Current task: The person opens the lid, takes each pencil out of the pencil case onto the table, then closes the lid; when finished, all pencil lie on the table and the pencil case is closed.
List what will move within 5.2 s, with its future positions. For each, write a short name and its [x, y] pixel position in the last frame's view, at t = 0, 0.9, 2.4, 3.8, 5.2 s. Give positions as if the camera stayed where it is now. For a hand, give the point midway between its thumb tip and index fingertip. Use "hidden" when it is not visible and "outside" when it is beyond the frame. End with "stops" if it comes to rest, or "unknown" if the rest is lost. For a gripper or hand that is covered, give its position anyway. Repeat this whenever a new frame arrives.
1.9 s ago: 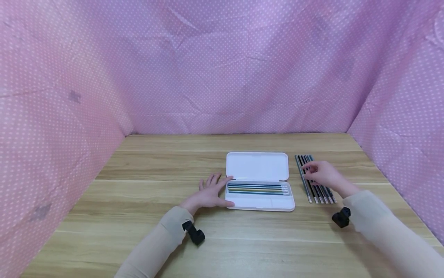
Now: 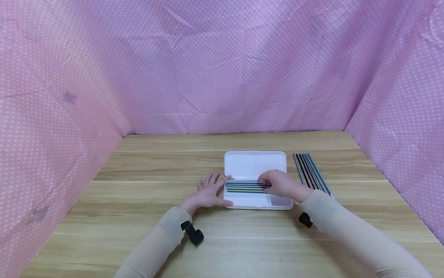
teal pencil: [256, 192] [256, 191] [256, 184] [274, 171] [319, 168]
right hand: [260, 189] [260, 190] [259, 188] [275, 175] [317, 165]

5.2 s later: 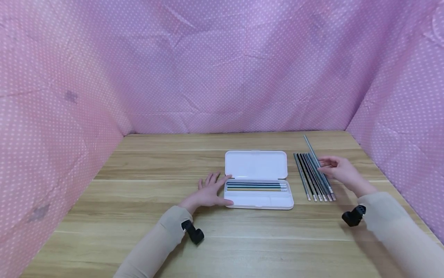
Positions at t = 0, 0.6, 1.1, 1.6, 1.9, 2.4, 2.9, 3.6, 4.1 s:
teal pencil: [320, 168] [330, 172] [329, 176] [328, 177] stops
right hand: [318, 165] [330, 173] [330, 177] [329, 177] [328, 177] [327, 178] [327, 176] [322, 170] [303, 169]

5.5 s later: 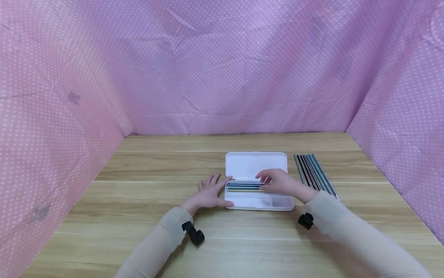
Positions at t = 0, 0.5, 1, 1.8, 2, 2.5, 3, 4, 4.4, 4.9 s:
yellow pencil: [257, 191] [257, 191] [257, 191] [257, 190] [257, 190] [257, 187] [257, 186] [264, 174] [273, 171] [297, 172]
right hand: [257, 185] [253, 188] [254, 190] [256, 193] [256, 192] [255, 191] [255, 190] [262, 176] [270, 173] [295, 170]

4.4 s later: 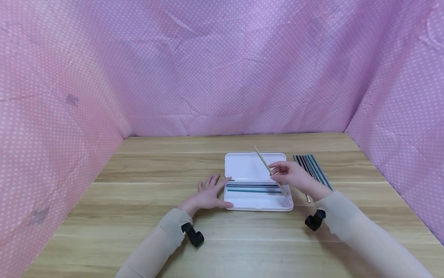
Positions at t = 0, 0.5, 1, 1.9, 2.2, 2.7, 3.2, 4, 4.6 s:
yellow pencil: [272, 172] [296, 173] [322, 173] [335, 176] [332, 178] [331, 179] stops
right hand: [270, 173] [294, 171] [319, 170] [334, 174] [330, 176] [329, 176] [329, 176] [330, 174] [313, 168]

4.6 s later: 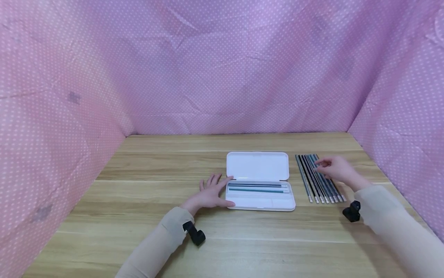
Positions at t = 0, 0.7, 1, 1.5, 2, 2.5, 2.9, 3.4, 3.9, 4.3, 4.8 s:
teal pencil: [258, 190] [258, 190] [258, 190] [258, 190] [258, 190] [258, 190] [258, 190] [258, 191] [258, 190] [258, 187] [261, 178]
right hand: [315, 168] [277, 175] [260, 181] [253, 188] [254, 190] [254, 191] [254, 191] [253, 191] [254, 192] [254, 191] [257, 179]

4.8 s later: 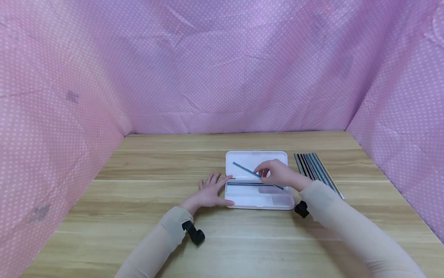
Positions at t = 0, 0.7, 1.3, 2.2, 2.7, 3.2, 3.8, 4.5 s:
teal pencil: [260, 177] [274, 170] [290, 176] [329, 171] [339, 172] [338, 176] [335, 175] [334, 175]
right hand: [256, 178] [271, 169] [287, 171] [327, 165] [338, 167] [337, 172] [333, 171] [333, 171]

